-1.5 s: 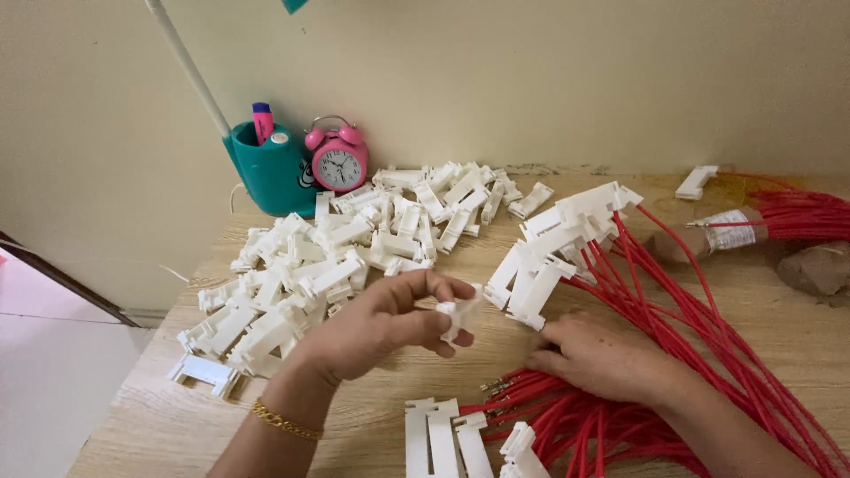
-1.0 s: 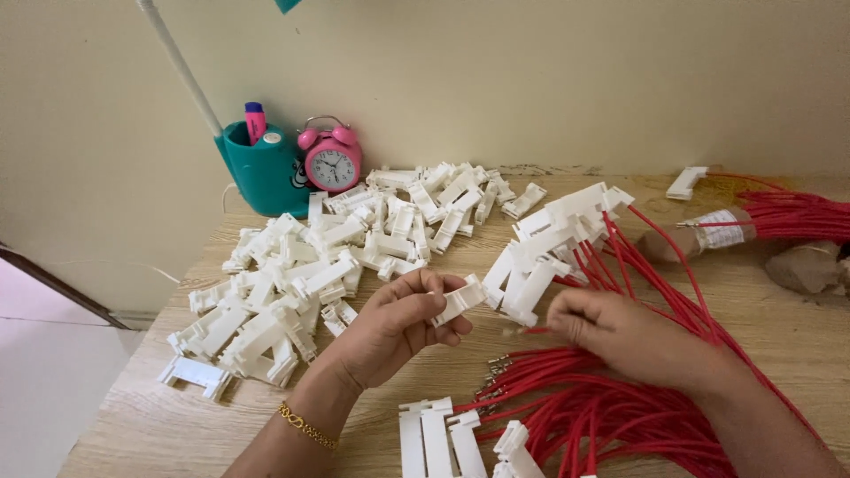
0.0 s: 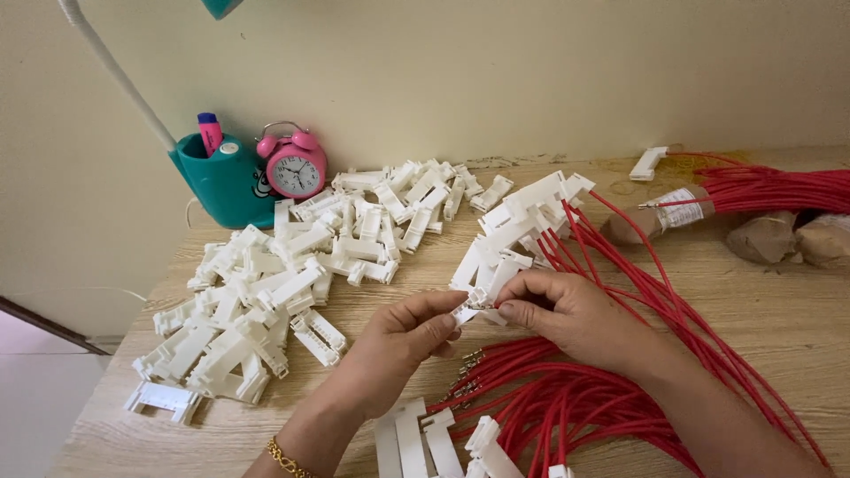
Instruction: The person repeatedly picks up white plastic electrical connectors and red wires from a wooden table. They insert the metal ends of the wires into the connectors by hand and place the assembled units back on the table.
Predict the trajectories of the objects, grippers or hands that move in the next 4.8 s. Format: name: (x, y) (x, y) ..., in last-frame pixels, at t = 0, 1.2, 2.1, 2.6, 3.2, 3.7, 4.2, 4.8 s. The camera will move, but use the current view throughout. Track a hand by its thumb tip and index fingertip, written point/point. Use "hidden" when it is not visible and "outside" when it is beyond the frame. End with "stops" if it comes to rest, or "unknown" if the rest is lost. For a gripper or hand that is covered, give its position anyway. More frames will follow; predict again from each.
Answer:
white plastic connector: (467, 308) (449, 319) (448, 309) (449, 309) (461, 315) (455, 308) (470, 266) hidden
red wire with metal terminal: (497, 305) (493, 299) (490, 302) (488, 302) (490, 309) (487, 304) (518, 285) hidden
left hand: (453, 322)/(467, 301) (464, 330)/(471, 295) (466, 330)/(452, 280) (469, 330)/(451, 281) (477, 340)/(463, 290) (469, 332)/(458, 293) (477, 287)/(475, 247) (509, 302)/(484, 230)
right hand: (503, 308)/(495, 314) (503, 303)/(514, 316) (500, 306)/(514, 321) (498, 305)/(511, 324) (497, 312)/(507, 324) (496, 310)/(507, 325) (536, 309)/(544, 239) (572, 297)/(628, 215)

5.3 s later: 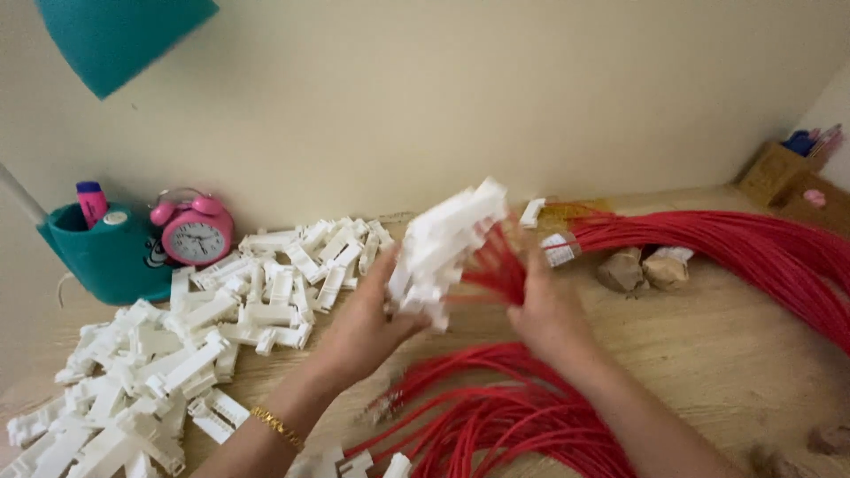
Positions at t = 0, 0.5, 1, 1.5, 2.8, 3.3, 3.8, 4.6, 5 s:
bunch of red wires with white connectors: (475, 256) (590, 199) (575, 219) (577, 227) (544, 238) stops
white plastic connector: (211, 421) (211, 421) (211, 421) (211, 421) (211, 421) (211, 421) (246, 431) (351, 332) (372, 341)
white plastic connector: (228, 409) (228, 409) (228, 409) (228, 409) (228, 409) (228, 409) (269, 380) (333, 333) (357, 332)
few red wires with metal terminals: hidden hidden hidden hidden (452, 355) (409, 316) (423, 300) (427, 306) (429, 313)
left hand: (429, 323)/(408, 241) (453, 389)/(445, 359) (444, 383)/(434, 368) (427, 389)/(433, 378) outside outside (228, 444)/(263, 414) (332, 301)/(357, 312) (380, 324)/(375, 321)
right hand: (513, 307)/(515, 212) (592, 253)/(638, 200) (552, 283)/(616, 217) (617, 266)/(603, 273) (464, 352)/(468, 354) (419, 320)/(427, 318) (436, 312)/(437, 317) (425, 317)/(429, 325) (420, 324)/(428, 325)

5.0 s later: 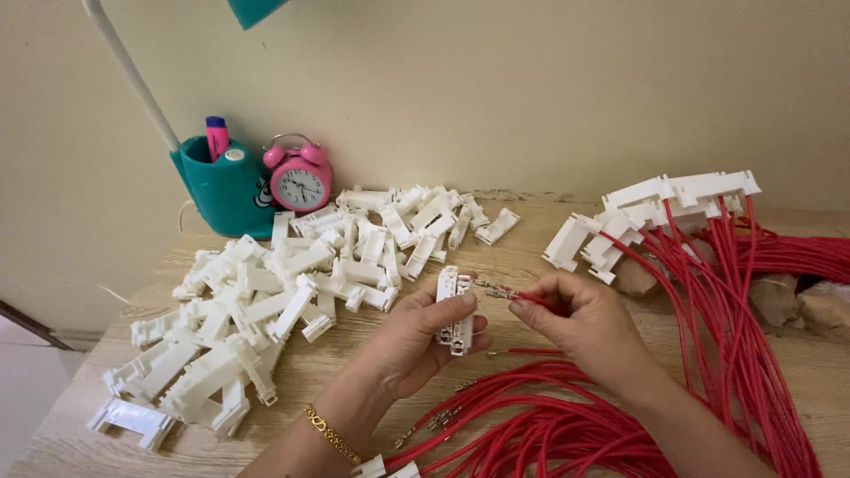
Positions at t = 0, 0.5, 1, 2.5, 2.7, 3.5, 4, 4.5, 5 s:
white plastic connector: (461, 315) (468, 314) (484, 315) (475, 307) (480, 319) (476, 322) (479, 318) (473, 310) (474, 312)
white plastic connector: (446, 303) (437, 301) (453, 304) (426, 287) (434, 286) (440, 295) (438, 293) (427, 282) (430, 284)
few red wires with metal terminals: (526, 297) (545, 282) (543, 284) (544, 287) (538, 296) (537, 301) (545, 297) (556, 288) (559, 301)
left hand: (473, 299)/(466, 295) (464, 293)/(473, 293) (489, 323)/(484, 301) (466, 295)/(456, 264) (476, 298)/(466, 282) (480, 306)/(485, 304) (480, 304)/(483, 301) (471, 299)/(466, 271) (472, 302)/(466, 277)
right hand: (514, 307)/(522, 310) (533, 292)/(532, 300) (527, 300)/(525, 282) (531, 297)/(534, 305) (524, 303)/(531, 312) (526, 309)/(521, 319) (536, 303)/(533, 306) (550, 293)/(549, 299) (548, 311)/(542, 301)

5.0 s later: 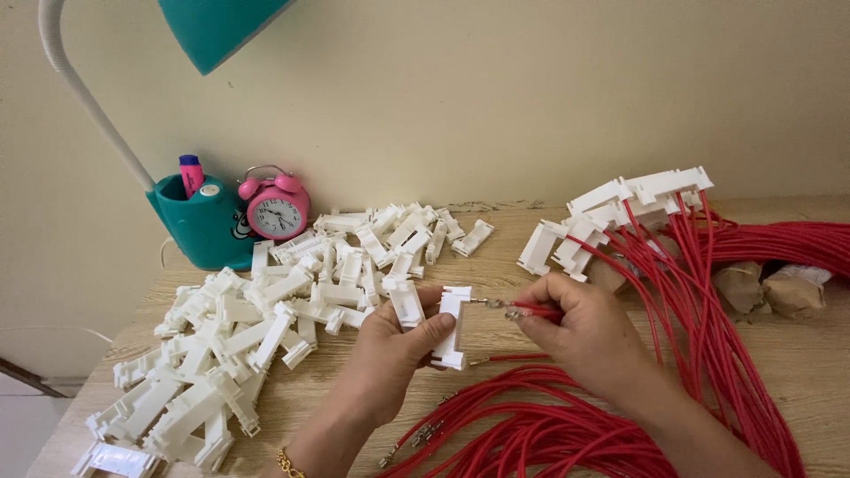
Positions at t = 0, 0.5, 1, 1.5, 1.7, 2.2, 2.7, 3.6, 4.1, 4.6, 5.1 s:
white plastic connector: (450, 327) (450, 326) (452, 323) (465, 338) (471, 327) (509, 279) stops
white plastic connector: (406, 303) (408, 305) (409, 303) (422, 314) (424, 307) (426, 319) (445, 316) (442, 321) (443, 323) (444, 324) (451, 330)
few red wires with metal terminals: (531, 309) (527, 309) (533, 311) (529, 315) (523, 303) (550, 261) (520, 303) (517, 297) (536, 310) (538, 314) (537, 322)
left hand: (448, 317)/(441, 292) (452, 317)/(444, 291) (454, 316)/(446, 287) (469, 330)/(465, 298) (462, 329)/(463, 303) (437, 307)/(442, 313) (444, 307)/(442, 289) (438, 302)/(451, 318) (441, 304)/(448, 300) (446, 308)/(448, 284) (456, 318)/(449, 292)
right hand: (521, 320)/(515, 311) (518, 320)/(509, 305) (517, 318)/(508, 308) (508, 317)/(509, 324) (514, 312)/(510, 314) (553, 273)/(540, 252) (511, 311)/(512, 326) (512, 305)/(516, 318) (518, 309)/(520, 316) (516, 310)/(523, 321) (519, 322)/(513, 320)

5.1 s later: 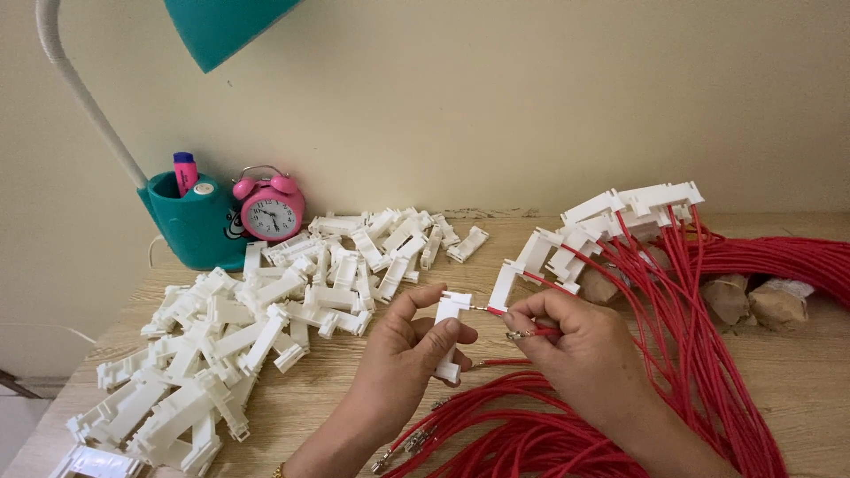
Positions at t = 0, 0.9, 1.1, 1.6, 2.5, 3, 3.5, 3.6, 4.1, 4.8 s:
white plastic connector: (449, 336) (457, 337) (462, 341) (470, 314) (507, 272) hidden hidden hidden hidden hidden
few red wires with metal terminals: (534, 329) (540, 341) (543, 340) (535, 300) (495, 359) (527, 296) (528, 295) (529, 295) (518, 313) (518, 310)
white plastic connector: (467, 244) (467, 244) (467, 244) (467, 244) (467, 244) (478, 237) (473, 242) (471, 245) (448, 311) (437, 323)
left hand: (454, 324)/(447, 298) (466, 333)/(461, 296) (471, 337)/(464, 297) (447, 322)/(449, 273) (421, 316)/(432, 287) (456, 263)/(469, 253) (460, 257)/(462, 247) (460, 260)/(459, 254) (449, 307)/(436, 291) (437, 325)/(450, 310)
right hand: (517, 328)/(511, 327) (509, 330)/(505, 331) (508, 330)/(504, 334) (523, 300)/(510, 294) (501, 369)/(500, 360) (529, 304)/(529, 303) (529, 303)/(526, 303) (528, 304)/(527, 304) (512, 318)/(514, 328) (511, 316)/(515, 328)

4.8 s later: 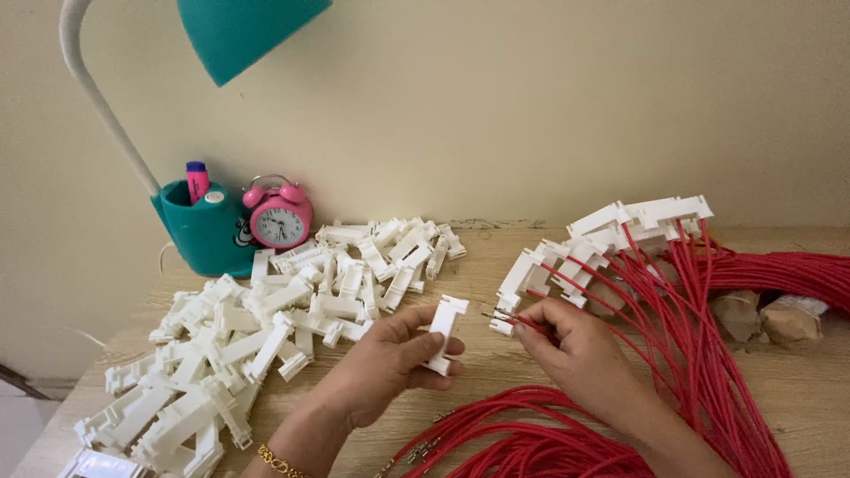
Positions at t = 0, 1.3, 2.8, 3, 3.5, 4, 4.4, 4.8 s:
few red wires with metal terminals: (525, 321) (530, 344) (536, 326) (551, 300) (551, 299) (545, 304) stops
white plastic connector: (442, 333) (456, 336) (494, 331) (513, 316) stops
pile of white plastic connectors: (276, 324) (276, 324) (276, 324) (276, 324) (276, 324) (290, 315) (352, 297) (379, 290)
left hand: (442, 335)/(455, 320) (456, 343)/(457, 304) (420, 322)/(424, 281) (353, 309)/(369, 287) (188, 394)/(140, 296) outside/(145, 372) (325, 415)/(258, 329) (361, 400)/(298, 305)
right hand: (517, 327)/(521, 340) (524, 335)/(523, 348) (550, 334)/(527, 313) (576, 318)/(558, 297) (556, 314)/(554, 298) (555, 315)/(551, 303) (553, 323)/(546, 308) (551, 318)/(547, 307)

